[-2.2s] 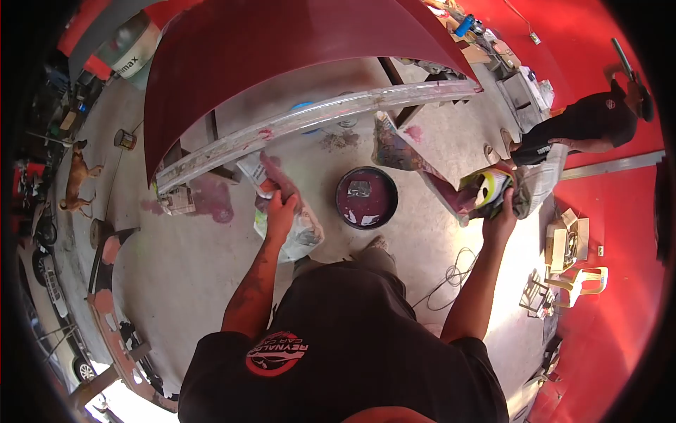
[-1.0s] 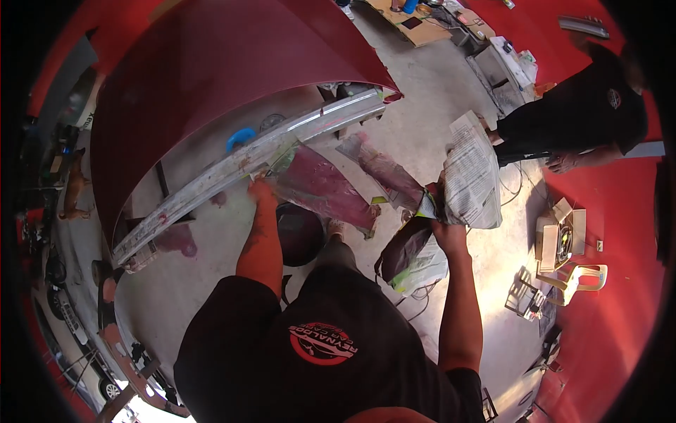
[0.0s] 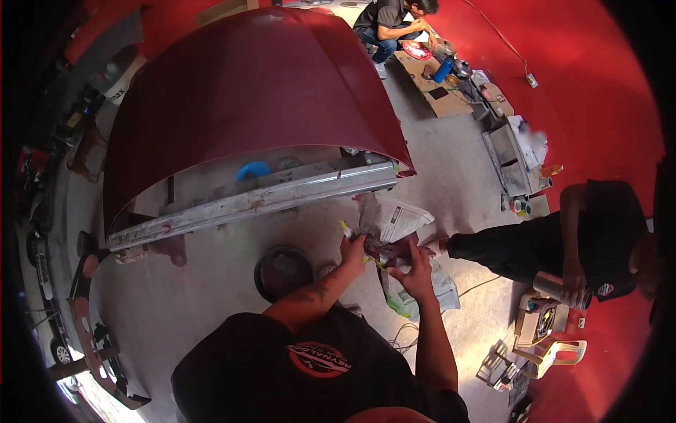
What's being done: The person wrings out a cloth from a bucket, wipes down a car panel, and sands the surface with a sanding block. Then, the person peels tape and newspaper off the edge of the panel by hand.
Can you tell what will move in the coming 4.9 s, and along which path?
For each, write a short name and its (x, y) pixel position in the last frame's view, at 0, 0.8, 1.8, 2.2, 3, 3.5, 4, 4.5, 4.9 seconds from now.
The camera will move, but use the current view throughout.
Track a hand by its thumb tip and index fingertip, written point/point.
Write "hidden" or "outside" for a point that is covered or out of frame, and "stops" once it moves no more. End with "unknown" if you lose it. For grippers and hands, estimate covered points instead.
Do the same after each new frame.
paint-stained newspaper wad with tape: (396, 238) (368, 225) (374, 242) (390, 235) (394, 241) (392, 256) (380, 244) (387, 244) (374, 250)
left hand: (364, 233)/(359, 228) (349, 245)/(332, 239) (376, 240)/(375, 222) (390, 235)/(382, 215) (375, 235)/(370, 218) (362, 270)/(338, 209) (369, 264)/(356, 221) (377, 259)/(367, 217) (371, 265)/(373, 238)
right hand: (387, 273)/(408, 243) (377, 224)/(370, 218) (418, 245)/(420, 238) (401, 224)/(390, 220) (393, 208)/(388, 199) (385, 228)/(375, 224) (389, 239)/(391, 218) (392, 237)/(384, 221) (388, 230)/(379, 243)

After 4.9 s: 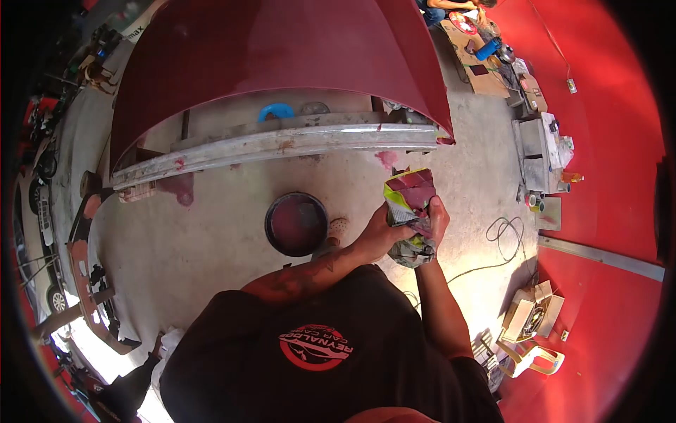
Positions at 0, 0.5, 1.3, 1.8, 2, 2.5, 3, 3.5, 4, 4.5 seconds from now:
paint-stained newspaper wad with tape: (410, 214) (334, 203) (345, 208) (396, 171) stops
yellow masking tape strip: hidden hidden hidden (441, 141) (444, 145) (439, 135) (459, 131) (439, 110) (428, 177) (422, 191)
left hand: (414, 230)/(417, 201) (356, 202)/(342, 192) (367, 210)/(328, 202) (447, 158)/(435, 151) (448, 145)/(436, 141) (449, 144)/(439, 146) (460, 139)/(459, 147) (462, 139)/(458, 143) (444, 201)/(442, 203) (433, 218)/(428, 220)
right hand: (437, 196)/(423, 207) (419, 208)/(423, 202) (482, 192)/(479, 190) (447, 139)/(440, 144) (450, 141)/(446, 144) (447, 146)/(443, 152) (448, 105)/(443, 111) (447, 109)/(443, 114) (440, 132)/(429, 150) (440, 119)/(428, 125)

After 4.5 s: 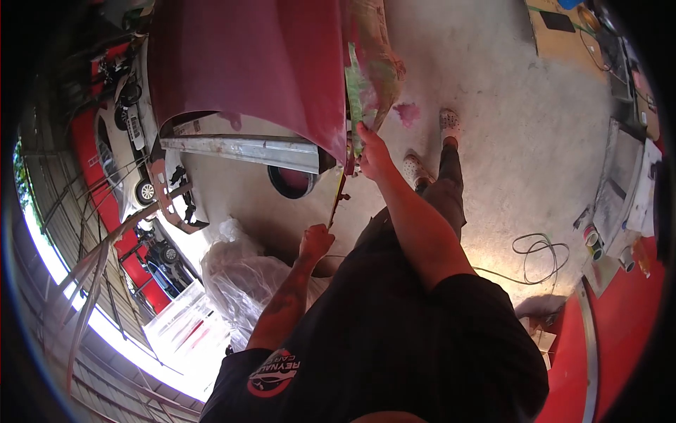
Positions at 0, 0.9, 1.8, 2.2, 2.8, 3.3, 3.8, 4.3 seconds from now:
long paint-stained masking newspaper: (372, 79) (419, 52) (401, 39) (404, 41) (395, 21) outside outside (376, 5)
yellow masking tape strip: (339, 198) (419, 82) (429, 47) (424, 47) (453, 53) (405, 76) (400, 17) outside
left hand: (327, 234)/(324, 232) (381, 66)/(382, 60) (396, 84)/(391, 88) (388, 86)/(382, 85) (398, 85)/(392, 79) (386, 88)/(382, 84) (376, 28)/(354, 4) outside
right hand: (361, 121)/(352, 125) (478, 113)/(480, 116) (343, 40)/(341, 47) (347, 41)/(345, 47) (366, 24)/(373, 23) outside outside outside

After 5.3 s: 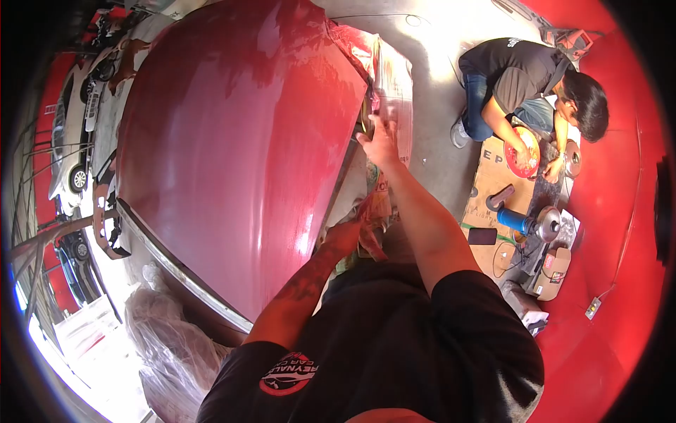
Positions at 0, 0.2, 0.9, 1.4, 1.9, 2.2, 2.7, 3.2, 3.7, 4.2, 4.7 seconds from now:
long paint-stained masking newspaper: (387, 159) (385, 135) (401, 89) (410, 36) (382, 13) (364, 2) (357, 0) (360, 5) (361, 1) (362, 5) (373, 8)
left hand: (354, 232)/(362, 215) (353, 235)/(362, 220) (388, 145)/(393, 134) (403, 46)/(404, 31) outside outside/(343, 4) (362, 53)/(340, 52) (367, 58)/(343, 55) (364, 51)/(336, 48) (352, 49)/(337, 49) (372, 42)/(358, 50)
right hand: (361, 139)/(372, 114) (362, 115)/(383, 87) (397, 69)/(398, 70) (387, 21)/(379, 17) (386, 3)/outside outside outside/(347, 1) outside/(347, 0) outside outside outside

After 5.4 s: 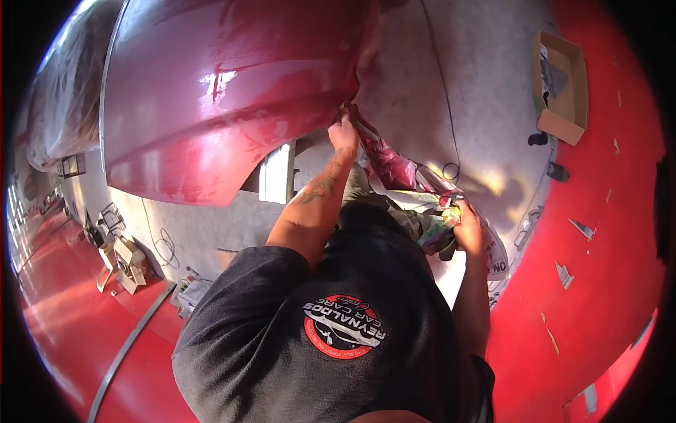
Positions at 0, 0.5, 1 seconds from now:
long paint-stained masking newspaper: (435, 206) (497, 170) (526, 116)
left hand: (345, 108)/(346, 119) (395, 80)/(379, 81) (382, 54)/(377, 64)
right hand: (451, 218)/(455, 202) (529, 206)/(535, 190) (560, 148)/(564, 136)

